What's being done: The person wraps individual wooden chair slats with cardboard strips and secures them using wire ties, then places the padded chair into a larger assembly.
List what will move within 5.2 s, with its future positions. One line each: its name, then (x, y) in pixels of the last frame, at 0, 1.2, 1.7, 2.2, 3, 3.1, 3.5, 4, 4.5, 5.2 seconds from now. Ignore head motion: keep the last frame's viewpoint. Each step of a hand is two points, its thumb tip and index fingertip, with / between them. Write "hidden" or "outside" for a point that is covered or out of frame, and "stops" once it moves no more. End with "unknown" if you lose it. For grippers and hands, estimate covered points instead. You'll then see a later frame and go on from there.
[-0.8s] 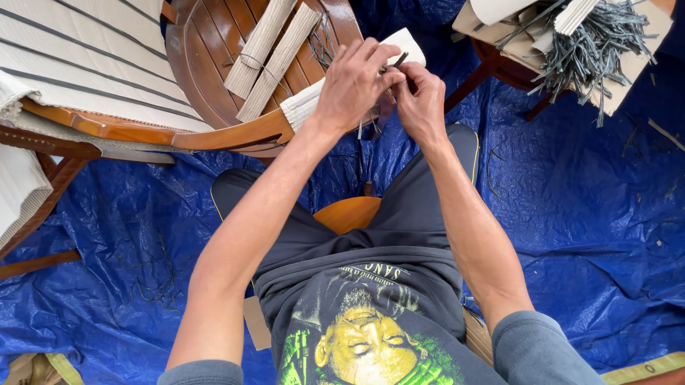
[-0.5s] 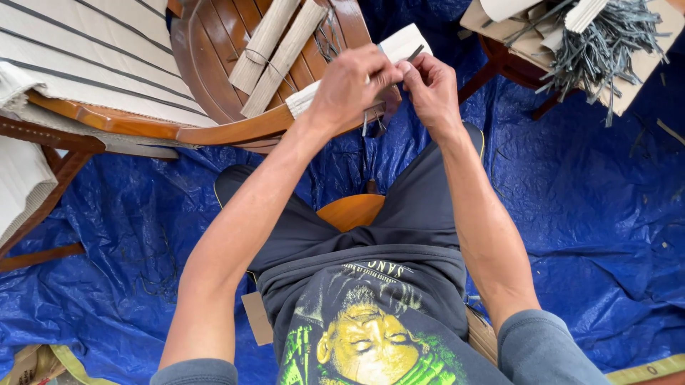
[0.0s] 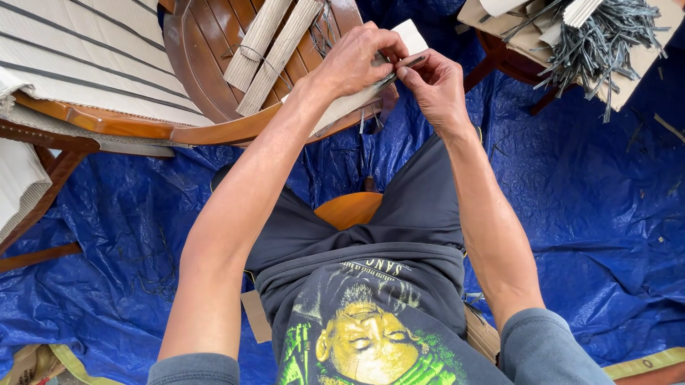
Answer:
dark grey tie strip: (395, 70) (410, 71) (409, 71) (398, 62) stops
dark grey tie strip: (255, 55) (255, 55) (255, 55) (255, 55) (255, 55) (255, 55) (244, 51) (230, 36) (245, 5) (249, 201)
left hand: (393, 66)/(402, 55) (403, 61)/(414, 62) (402, 70)/(399, 61) (395, 41)/(395, 36) (292, 67)/(291, 60) (286, 69)/(288, 60) (290, 70)/(286, 74) (272, 41)/(269, 38) outside/(293, 9) (316, 128)/(329, 123)
right hand: (399, 70)/(400, 67) (409, 69)/(419, 72) (410, 74)/(417, 72) (415, 79)/(418, 79) (406, 0)/(415, 22) (408, 2)/(415, 23) outside/(413, 23) outside/(415, 21) outside/(415, 20) (478, 12)/(467, 8)

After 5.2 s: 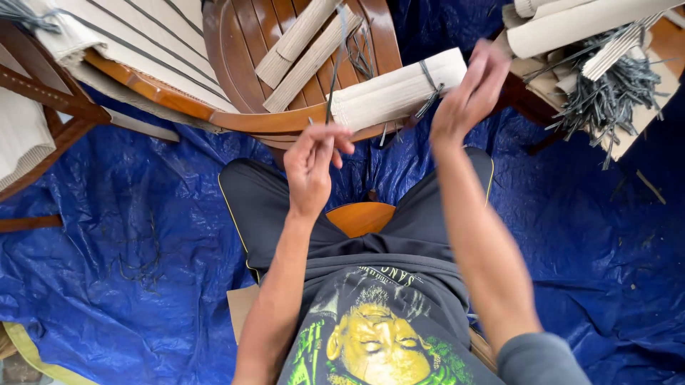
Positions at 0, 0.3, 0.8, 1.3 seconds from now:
dark grey tie strip: (334, 80) (345, 300) (313, 277) (249, 187)
left hand: (330, 131)/(343, 128) (341, 170)/(351, 170) (332, 185)/(343, 186) (297, 171)/(303, 166)
right hand: (477, 58)/(469, 55) (371, 148)/(356, 152) (366, 138)/(355, 142) (335, 109)/(327, 110)

